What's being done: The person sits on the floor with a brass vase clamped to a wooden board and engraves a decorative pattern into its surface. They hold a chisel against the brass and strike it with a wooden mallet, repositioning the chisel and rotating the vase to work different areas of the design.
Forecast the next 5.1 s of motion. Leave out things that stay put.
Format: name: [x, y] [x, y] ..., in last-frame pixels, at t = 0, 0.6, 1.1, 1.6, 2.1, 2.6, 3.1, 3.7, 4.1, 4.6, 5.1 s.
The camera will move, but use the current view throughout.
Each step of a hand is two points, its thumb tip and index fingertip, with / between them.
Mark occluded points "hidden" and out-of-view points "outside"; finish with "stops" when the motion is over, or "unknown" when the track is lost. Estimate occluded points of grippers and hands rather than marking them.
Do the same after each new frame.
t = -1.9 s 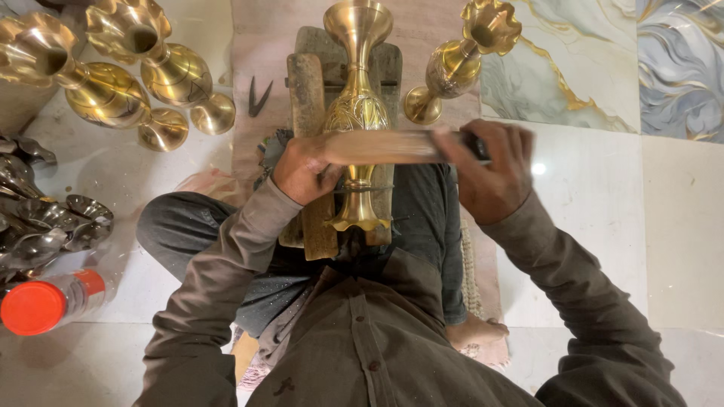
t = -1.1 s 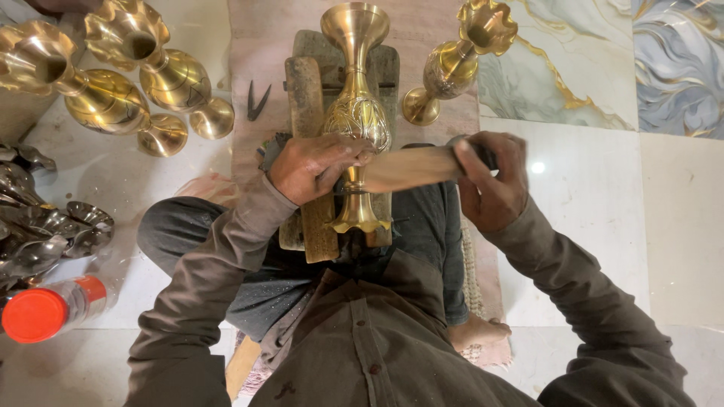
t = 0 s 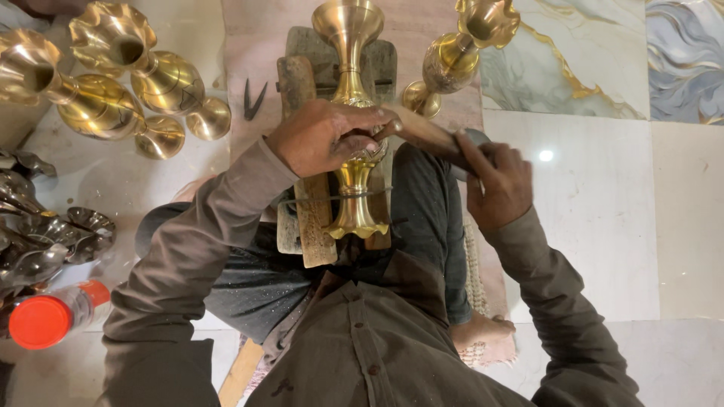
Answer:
wooden mallet: [443, 144] [466, 120] [449, 144] [487, 132] [502, 129] [442, 152] [483, 136] [445, 147] [429, 173] [493, 179] [505, 196]
small engraving chisel: [382, 131] [382, 124] [389, 132] [392, 139] [384, 133] [378, 140] [379, 151] [378, 149] [389, 144] [398, 144] [400, 157]
left hand: [376, 149]/[394, 117] [374, 144]/[384, 104] [380, 150]/[393, 113] [384, 153]/[400, 123] [379, 149]/[388, 113] [372, 155]/[388, 130] [368, 159]/[387, 134] [370, 159]/[387, 136] [379, 152]/[402, 137] [380, 148]/[416, 127] [382, 163]/[415, 148]
right hand: [476, 178]/[463, 137] [500, 155]/[496, 104] [484, 178]/[476, 137] [475, 168]/[501, 121] [487, 167]/[524, 122] [470, 182]/[464, 145] [474, 166]/[503, 124] [482, 186]/[474, 148] [434, 208]/[445, 169] [457, 208]/[498, 178] [458, 214]/[496, 195]

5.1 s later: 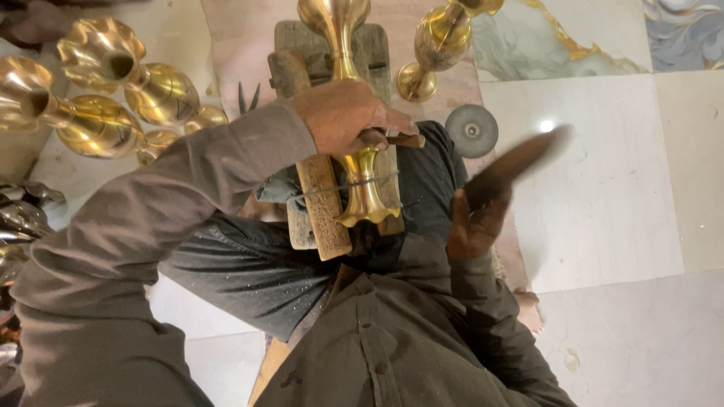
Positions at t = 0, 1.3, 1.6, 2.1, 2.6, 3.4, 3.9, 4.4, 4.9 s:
wooden mallet: [511, 167] [501, 179] [446, 166] [440, 168] [503, 189] [432, 171] [499, 193] [488, 206] [427, 167]
small engraving chisel: [400, 140] [398, 142] [395, 141] [397, 140] [397, 145] [392, 145] [392, 151] [386, 154] [385, 149]
left hand: [383, 148]/[415, 129] [382, 148]/[413, 130] [380, 148]/[412, 130] [376, 146]/[410, 126] [376, 150]/[412, 136] [370, 150]/[404, 136] [366, 153]/[403, 141] [355, 152]/[397, 144] [365, 151]/[397, 140]
right hand: [465, 191]/[502, 167] [462, 196]/[491, 175] [454, 196]/[467, 167] [443, 207]/[453, 166] [471, 199]/[514, 181] [440, 209]/[446, 169] [463, 198]/[495, 181] [457, 207]/[474, 200] [435, 203]/[449, 165]

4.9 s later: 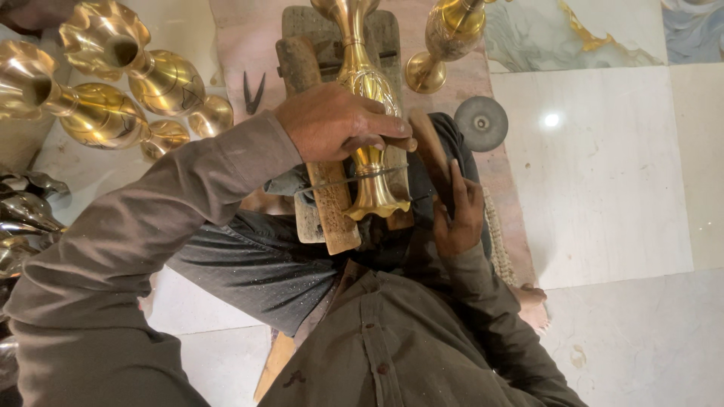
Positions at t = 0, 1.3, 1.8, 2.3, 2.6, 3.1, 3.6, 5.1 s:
wooden mallet: [437, 162] [441, 139] [466, 106] [430, 112] [483, 96] [478, 114] [432, 134] [459, 125]
small engraving chisel: [395, 142] [342, 120] [352, 124] hidden hidden hidden hidden [350, 140]
left hand: [374, 144]/[407, 133] [359, 129]/[349, 107] [359, 134]/[349, 119] [355, 145]/[348, 127] [356, 142]/[351, 125] [353, 143]/[346, 127] [359, 147]/[358, 133] [378, 160]/[364, 132]
right hand: [444, 198]/[459, 159] [455, 177]/[465, 137] [500, 107]/[458, 88] [475, 96]/[413, 99] [462, 108]/[411, 105] [459, 106]/[409, 89] [457, 122]/[406, 122] [460, 122]/[411, 129]

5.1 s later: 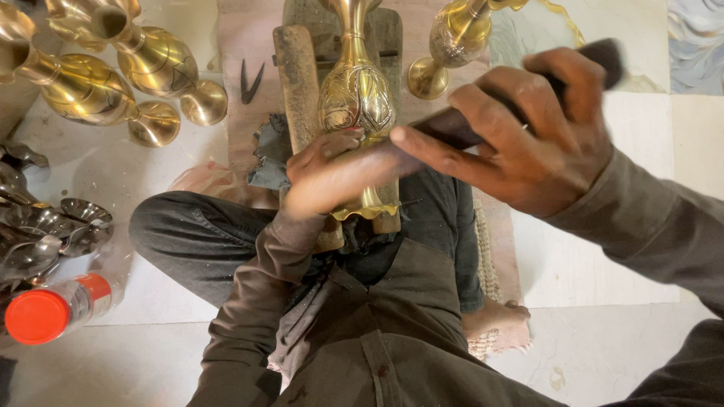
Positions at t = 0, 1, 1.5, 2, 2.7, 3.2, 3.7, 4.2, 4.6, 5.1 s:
wooden mallet: [452, 130] [423, 147] [428, 179] [433, 121] [438, 146] [415, 181] [381, 235] [373, 282] [459, 143] [447, 175]
small engraving chisel: [343, 138] [341, 145] [344, 153] [257, 135] [303, 87] [326, 152] [344, 178] [333, 213] [337, 134] [405, 137]
engraved brass vase: [355, 97] [355, 97] [355, 97] [355, 97] [355, 97] [355, 97] [361, 110] [358, 137] stops
left hand: [370, 161]/[358, 130] [367, 170]/[352, 136] [353, 150]/[357, 137] [273, 134]/[249, 116] [316, 103]/[305, 84] [332, 153]/[322, 153] [351, 181]/[344, 169] [337, 214]/[333, 194] [350, 146]/[347, 117] [390, 157]/[416, 125]
right hand: [454, 127]/[403, 130] [466, 120]/[417, 117] [450, 150]/[406, 156] [467, 148]/[458, 108] [433, 193]/[447, 151] [398, 232]/[401, 201] [391, 236]/[393, 217] [387, 269]/[391, 247] [443, 195]/[454, 167] [450, 204]/[466, 187]

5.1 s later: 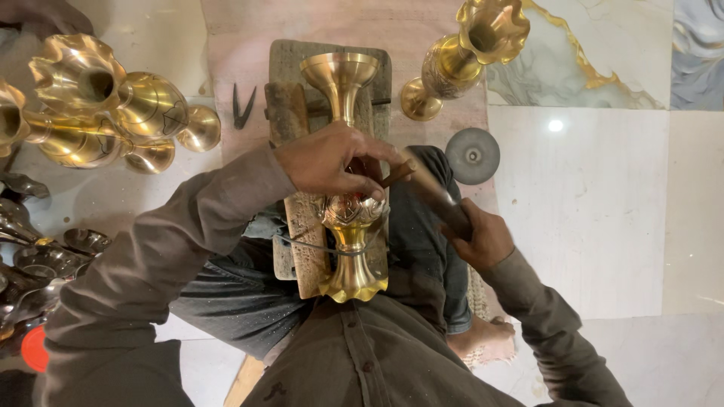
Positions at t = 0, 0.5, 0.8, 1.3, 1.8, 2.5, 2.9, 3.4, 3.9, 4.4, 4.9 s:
wooden mallet: [439, 198] [439, 192] [491, 178] [456, 178] [482, 155] [430, 159] [492, 125] [503, 122] [441, 158] [457, 157] [494, 163]
left hand: [379, 197]/[406, 164] [378, 189]/[407, 150] [377, 190]/[404, 155] [374, 194]/[400, 155] [377, 188]/[399, 158] [380, 193]/[401, 150] [379, 191]/[399, 150] [380, 191]/[401, 156] [383, 192]/[405, 149] [382, 190]/[407, 158] [379, 188]/[410, 162]
right hand: [441, 228]/[457, 211] [457, 217]/[462, 198] [468, 199]/[473, 186] [465, 201]/[473, 182] [454, 205]/[462, 193] [450, 194]/[452, 174] [443, 180]/[447, 173] [447, 186]/[453, 175] [447, 188]/[453, 179] [455, 188]/[466, 172] [456, 184]/[468, 172]

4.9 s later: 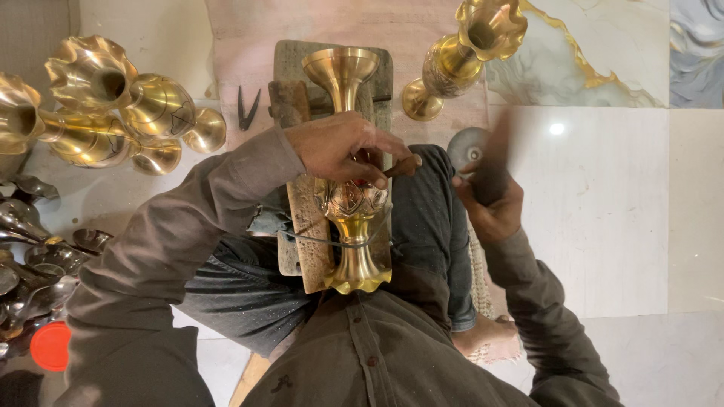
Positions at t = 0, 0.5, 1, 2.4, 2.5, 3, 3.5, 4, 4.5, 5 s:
wooden mallet: [496, 161] [530, 153] [447, 156] [494, 77] [419, 112] [423, 121] [446, 127] [502, 125] [482, 158] [436, 168]
small engraving chisel: [399, 168] [400, 169] [398, 166] [383, 146] [384, 144] [386, 145] [390, 147] [392, 150] [393, 151] [380, 142]
left hand: [382, 185]/[412, 160] [383, 186]/[413, 168] [382, 186]/[407, 168] [379, 170]/[393, 128] [379, 169]/[392, 128] [379, 171]/[396, 129] [379, 171]/[400, 133] [381, 170]/[405, 137] [379, 170]/[405, 139] [373, 166]/[395, 132]
right hand: [458, 181]/[470, 170] [460, 180]/[468, 173] [452, 196]/[466, 177] [441, 143]/[449, 134] [439, 148]/[445, 134] [438, 154]/[447, 138] [447, 162]/[456, 146] [465, 167]/[475, 154] [467, 170]/[480, 159] [441, 198]/[457, 155]

